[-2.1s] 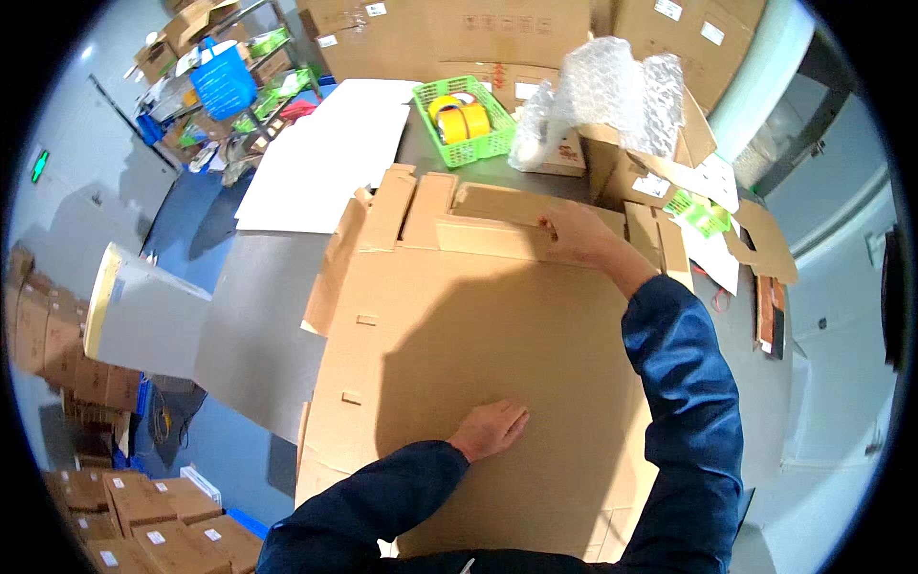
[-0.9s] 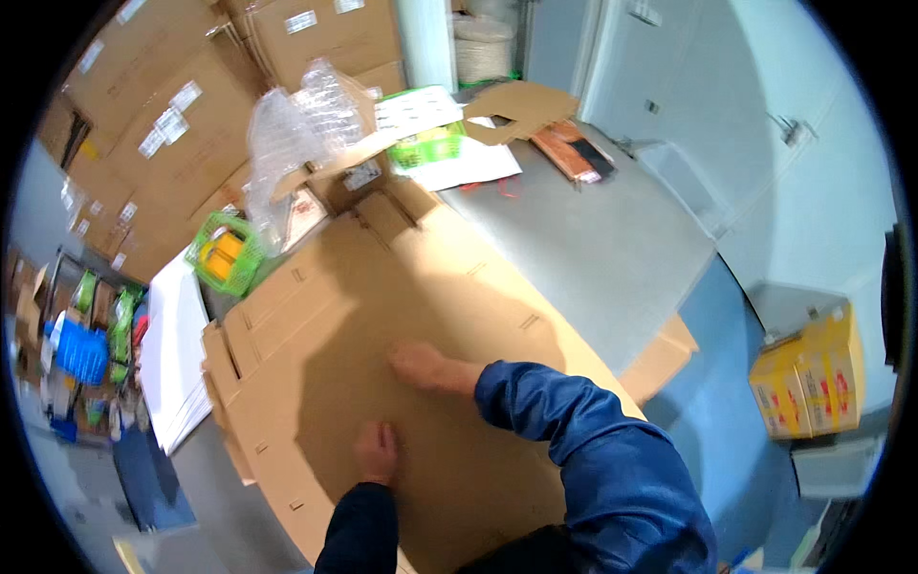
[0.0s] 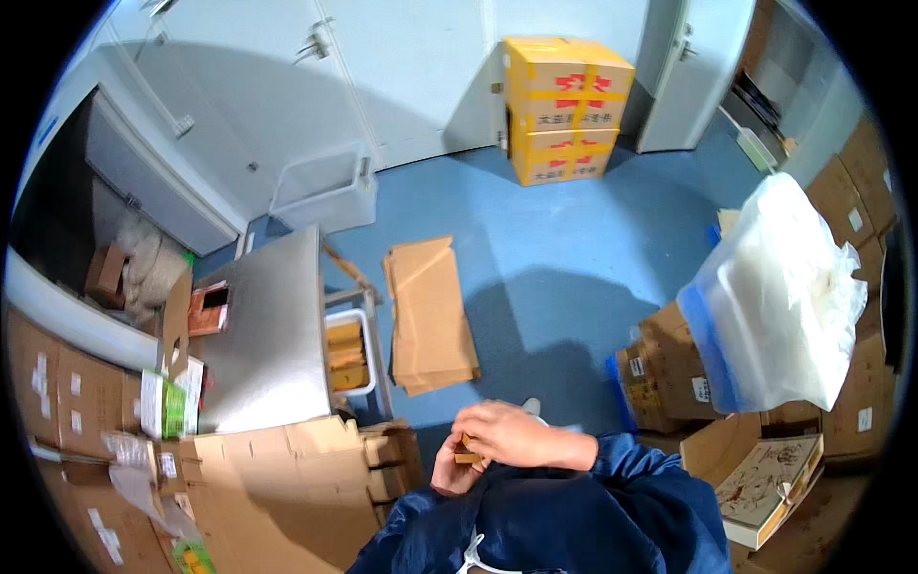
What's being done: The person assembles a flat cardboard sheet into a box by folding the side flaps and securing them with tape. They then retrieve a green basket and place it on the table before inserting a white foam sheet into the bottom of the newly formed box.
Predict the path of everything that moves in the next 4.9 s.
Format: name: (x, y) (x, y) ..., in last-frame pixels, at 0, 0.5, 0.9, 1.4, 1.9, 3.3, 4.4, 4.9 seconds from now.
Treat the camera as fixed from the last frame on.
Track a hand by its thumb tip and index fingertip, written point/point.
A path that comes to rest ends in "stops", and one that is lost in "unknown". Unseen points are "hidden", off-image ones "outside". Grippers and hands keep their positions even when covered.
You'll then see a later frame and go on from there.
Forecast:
small cardboard scraps: (468, 451) (486, 341) (522, 203) (625, 149) (628, 139) (733, 112) hidden hidden
left hand: (456, 429)/(472, 425) (485, 323)/(492, 325) (522, 191)/(528, 191) (625, 142)/(634, 146) (629, 134)/(634, 136) (734, 111)/(736, 112) (749, 123)/(751, 124) (757, 121)/(759, 124)
right hand: (471, 444)/(459, 428) (838, 278)/(854, 235) (735, 102)/(760, 66) (736, 79)/(765, 62) (757, 89)/(756, 86) (758, 137)/(756, 136) (745, 188)/(746, 195) (752, 165)/(751, 168)

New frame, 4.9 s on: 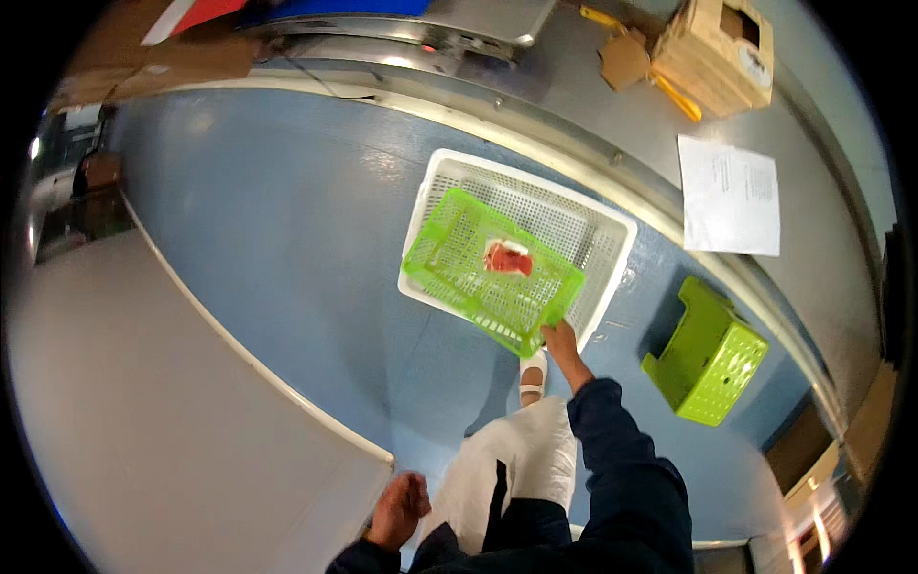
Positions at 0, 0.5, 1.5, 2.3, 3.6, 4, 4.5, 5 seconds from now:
green plastic basket: (492, 273) (395, 502) outside (475, 541) (427, 567) (417, 564) (399, 543) outside
red and clear plastic packet: (508, 260) (433, 410) (395, 552) (776, 244) hidden hidden hidden hidden
small cardboard scraps: hidden hidden outside (457, 564) (455, 569) (445, 572) (422, 554) outside
left hand: (406, 478)/(421, 485) (385, 480)/(384, 474) outside/(369, 573) (418, 554)/(421, 540) outside (521, 568)/(518, 555) outside outside
right hand: (542, 327)/(546, 319) (527, 490)/(534, 472) (505, 558)/(507, 545) (577, 520)/(575, 504) (410, 532)/(416, 527) (396, 533)/(402, 528) (399, 523)/(401, 520) outside

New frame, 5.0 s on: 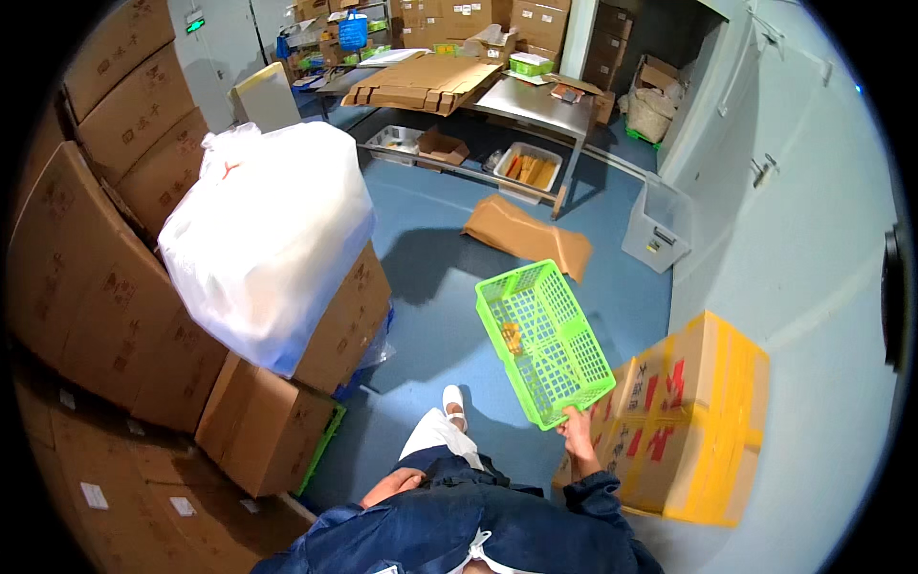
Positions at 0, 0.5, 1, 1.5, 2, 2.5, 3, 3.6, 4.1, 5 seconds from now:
green plastic basket: (545, 344) (562, 210) (560, 133) (550, 117) stops
small cardboard scraps: (512, 339) (539, 199) (545, 125) (536, 108) hidden hidden hidden hidden hidden hidden
left hand: (417, 478)/(421, 476) (489, 191)/(492, 187) (416, 136)/(416, 140) (352, 100)/(355, 102) (379, 77)/(378, 80) (372, 87)/(367, 89) (379, 84)/(376, 88) (411, 74)/(408, 67) (410, 80)/(407, 79) (401, 78)/(398, 78)
right hand: (567, 407)/(561, 410) (574, 245)/(571, 250) (563, 143)/(560, 147) (533, 131)/(532, 133) (495, 94)/(498, 98) (478, 90)/(479, 91) (482, 99)/(484, 99) (433, 78)/(444, 73) (437, 75)/(455, 75) (438, 81)/(456, 78)

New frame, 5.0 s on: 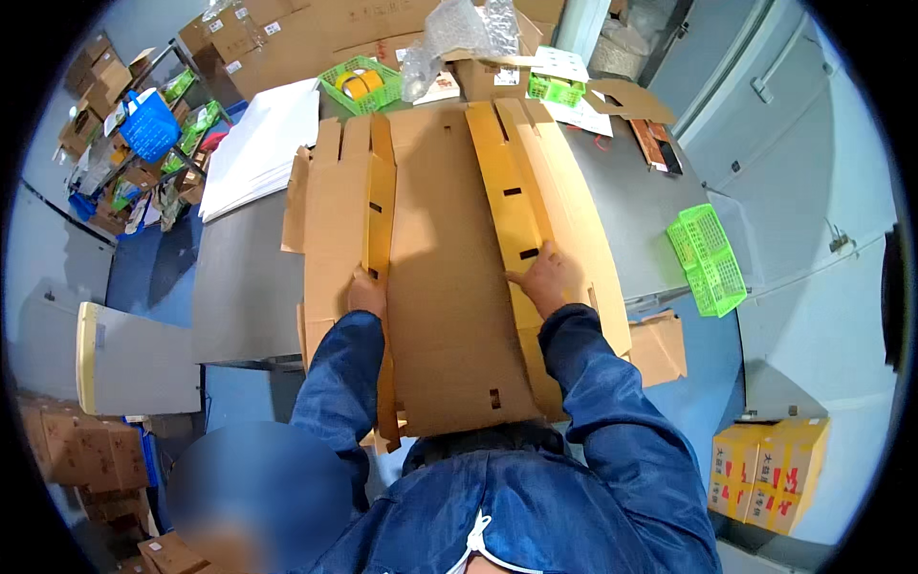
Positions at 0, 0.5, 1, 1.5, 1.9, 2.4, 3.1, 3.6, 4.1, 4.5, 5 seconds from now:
brown and yellow cardboard box blank: (448, 258) (474, 256) (464, 259) (466, 260) (465, 257) (465, 257) (470, 244) stops
left hand: (377, 278)/(363, 272) (382, 283)/(378, 255) (368, 373)/(399, 364) (395, 376)/(409, 366) (395, 377)/(406, 366) (398, 377)/(406, 369) (437, 349)/(435, 339) (475, 350)/(460, 345) stops
right hand: (510, 273)/(548, 244) (567, 260)/(573, 238) (596, 348)/(570, 333) (583, 370)/(554, 364) (580, 370)/(557, 359) (585, 369)/(566, 363) (539, 325)/(546, 313) (535, 319)/(537, 309) (538, 331)/(533, 316) (536, 340)/(521, 316) (561, 294)/(557, 284)

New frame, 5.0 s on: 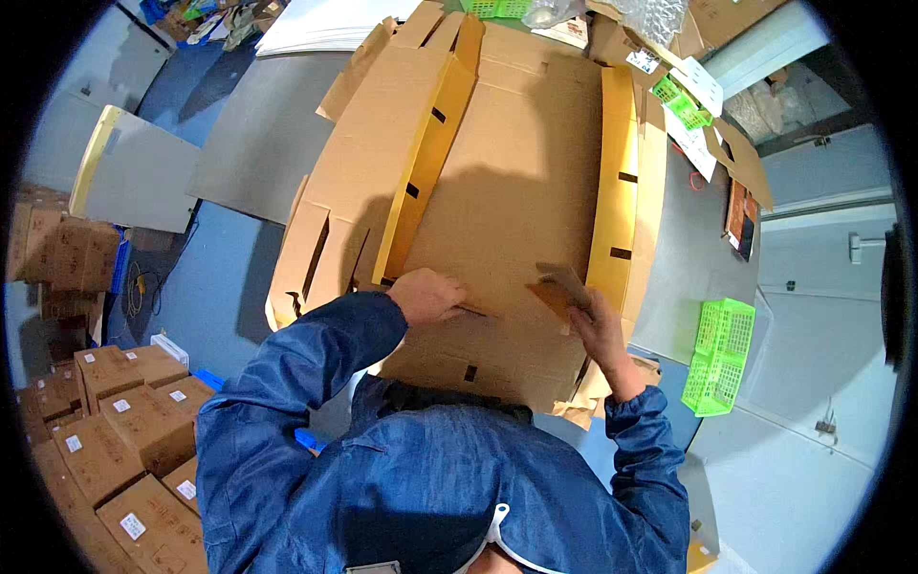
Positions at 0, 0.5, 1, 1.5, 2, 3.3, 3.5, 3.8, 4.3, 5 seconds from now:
brown and yellow cardboard box blank: (511, 201) (506, 200) (502, 198) (511, 200) (509, 246) (507, 241) (507, 238) (508, 238) (505, 248) (511, 231)
left hand: (457, 314)/(449, 298) (464, 313)/(452, 295) (473, 318)/(468, 293) (508, 319)/(518, 312) (477, 384)/(491, 377) stops
right hand: (573, 308)/(576, 296) (526, 336)/(515, 319) (509, 332)/(510, 309) (491, 396)/(493, 365) (492, 398)/(500, 386) (415, 401)/(395, 381) (407, 392)/(402, 382) (411, 390)/(395, 374) (504, 392)/(501, 382) (536, 362)/(532, 342)

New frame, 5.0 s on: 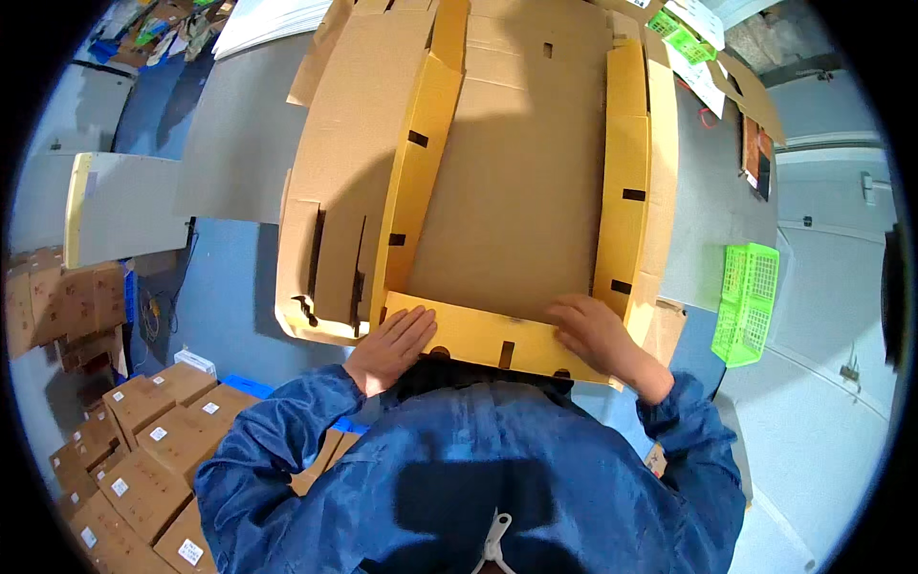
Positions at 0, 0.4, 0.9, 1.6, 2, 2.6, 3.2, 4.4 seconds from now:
brown and yellow cardboard box blank: (519, 194) (517, 199) (522, 193) (516, 139) (513, 133) (512, 167) (525, 172) (546, 191)
left hand: (412, 354)/(432, 325) (417, 348)/(429, 321) (407, 333)/(421, 302) (401, 259)/(407, 247) (395, 247)/(399, 243) (476, 365)/(499, 340) (296, 243)/(296, 225) (420, 253)/(424, 247)
right hand: (562, 333)/(557, 312) (580, 367)/(576, 340) (592, 363)/(590, 335) (577, 295)/(572, 279) (572, 289)/(565, 273) (659, 244)/(653, 230) (557, 289)/(545, 275) (577, 330)/(575, 320)

